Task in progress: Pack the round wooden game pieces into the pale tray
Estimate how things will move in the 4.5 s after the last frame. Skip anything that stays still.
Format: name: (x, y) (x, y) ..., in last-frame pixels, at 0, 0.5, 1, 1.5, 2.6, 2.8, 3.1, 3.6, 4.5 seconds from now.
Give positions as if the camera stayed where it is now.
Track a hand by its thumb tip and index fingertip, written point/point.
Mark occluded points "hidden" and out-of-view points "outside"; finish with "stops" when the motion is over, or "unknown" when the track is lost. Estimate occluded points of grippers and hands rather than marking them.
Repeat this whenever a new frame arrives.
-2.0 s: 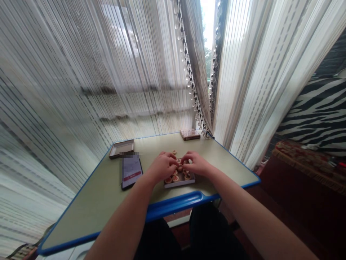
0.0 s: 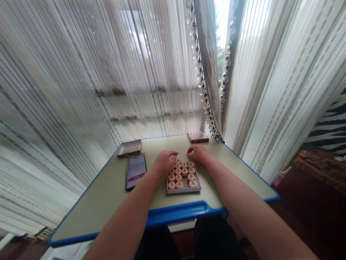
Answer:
round wooden game piece: (189, 153) (185, 173) (184, 175) (184, 176) (185, 178) (186, 178) (186, 178) (185, 178) hidden
left hand: (174, 157)/(178, 155) (175, 161)/(178, 159) (175, 169)/(182, 171) (178, 173)/(184, 177) (176, 171)/(185, 175) (177, 172)/(185, 176) (177, 171)/(184, 176) (177, 173)/(184, 177) (181, 176)/(186, 183)
right hand: (188, 155)/(187, 154) (187, 175)/(184, 171) (186, 179)/(183, 176) (187, 179)/(184, 177) (188, 177)/(185, 180) (190, 177)/(187, 179) (191, 177)/(187, 179) (191, 177)/(191, 183) (192, 177)/(186, 180)

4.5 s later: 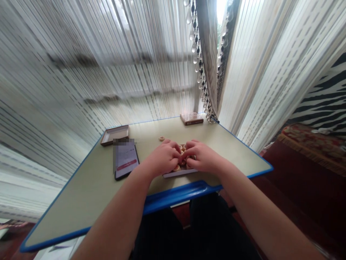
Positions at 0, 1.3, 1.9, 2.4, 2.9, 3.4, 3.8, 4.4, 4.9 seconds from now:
round wooden game piece: hidden hidden hidden (167, 142) (167, 142) (174, 141) (177, 139) (172, 137) (182, 151)
left hand: (176, 159)/(182, 165) (172, 154)/(180, 158) (168, 150)/(176, 152) (159, 142)/(166, 137) (164, 142)/(169, 140) (164, 141)/(168, 140) (167, 142)/(170, 139) (173, 140)/(174, 136) (181, 152)/(182, 149)
right hand: (188, 160)/(181, 163) (192, 156)/(186, 158) (190, 156)/(185, 158) (188, 153)/(183, 153) (172, 143)/(172, 146) (173, 141)/(178, 141) (176, 140)/(175, 135) (174, 140)/(173, 136) (188, 158)/(184, 143)

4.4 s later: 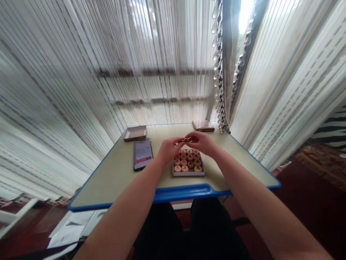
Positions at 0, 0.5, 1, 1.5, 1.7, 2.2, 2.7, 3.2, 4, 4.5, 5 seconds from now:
round wooden game piece: (185, 140) (193, 153) (190, 158) (191, 158) (190, 159) (191, 161) stops
left hand: (185, 144)/(187, 140) (192, 154)/(192, 153) (182, 154)/(186, 154) (183, 156)/(187, 156) (183, 156)/(186, 157) (183, 156)/(187, 157) (186, 156)/(191, 157) (185, 158)/(189, 162) (184, 156)/(190, 161) (187, 159)/(193, 163) (186, 158)/(191, 161)
right hand: (187, 143)/(186, 139) (197, 161)/(195, 147) (192, 163)/(188, 158) (191, 162)/(188, 161) (190, 163)/(189, 162) (195, 158)/(191, 158) (196, 157)/(192, 157) (197, 162)/(192, 163) (201, 161)/(195, 162) (202, 161)/(196, 160) (199, 167)/(195, 168)

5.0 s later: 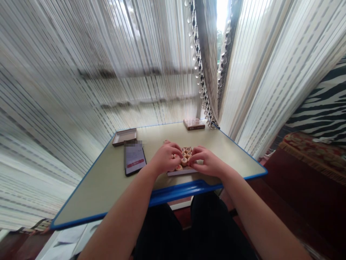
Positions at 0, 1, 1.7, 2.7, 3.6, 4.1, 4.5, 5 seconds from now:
round wooden game piece: hidden hidden hidden (171, 145) (170, 144) (183, 143) (186, 139) (175, 138)
left hand: (178, 158)/(183, 160) (176, 156)/(181, 156) (177, 156)/(180, 156) (160, 147)/(168, 142) (167, 146)/(170, 143) (161, 149)/(169, 146) (164, 144)/(170, 140) (175, 142)/(175, 138)
right hand: (191, 165)/(188, 166) (191, 172)/(187, 172) (197, 164)/(192, 164) (183, 143)/(177, 146) (172, 143)/(170, 146) (186, 143)/(181, 143) (185, 140)/(183, 140) (175, 140)/(176, 137)

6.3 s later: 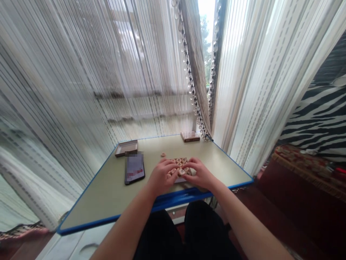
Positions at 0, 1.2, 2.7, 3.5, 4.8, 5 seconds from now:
round wooden game piece: (181, 171) (182, 174) (181, 176) (181, 175) (182, 179) (182, 179)
left hand: (178, 171)/(181, 168) (177, 176)/(181, 167) (176, 179)/(183, 176) (180, 181)/(184, 177) (161, 158)/(162, 158) (163, 158)/(162, 159)
right hand: (183, 176)/(181, 169) (183, 177)/(183, 172) (186, 180)/(181, 179) (186, 182)/(181, 179) (166, 156)/(163, 155) (165, 157)/(165, 157)

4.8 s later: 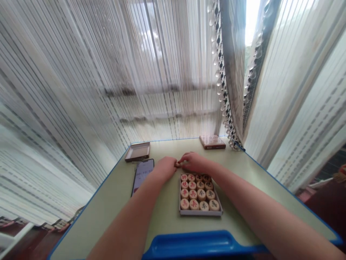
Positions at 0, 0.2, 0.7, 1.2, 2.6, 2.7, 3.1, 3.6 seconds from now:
round wooden game piece: (177, 164) (177, 165) (179, 159) (182, 161) (205, 203) (207, 203) (206, 206) (206, 208)
left hand: (175, 168)/(177, 167) (178, 167)/(176, 169) (177, 162)/(179, 159) (184, 160)/(182, 160) (196, 202)/(200, 192) (200, 207)/(203, 196) (202, 211)/(205, 204) (199, 208)/(204, 205)
right hand: (181, 165)/(178, 163) (181, 167)/(180, 166) (179, 162)/(181, 161) (182, 164)/(183, 161) (206, 207)/(209, 197) (206, 207)/(209, 198) (204, 207)/(206, 199) (206, 208)/(206, 204)

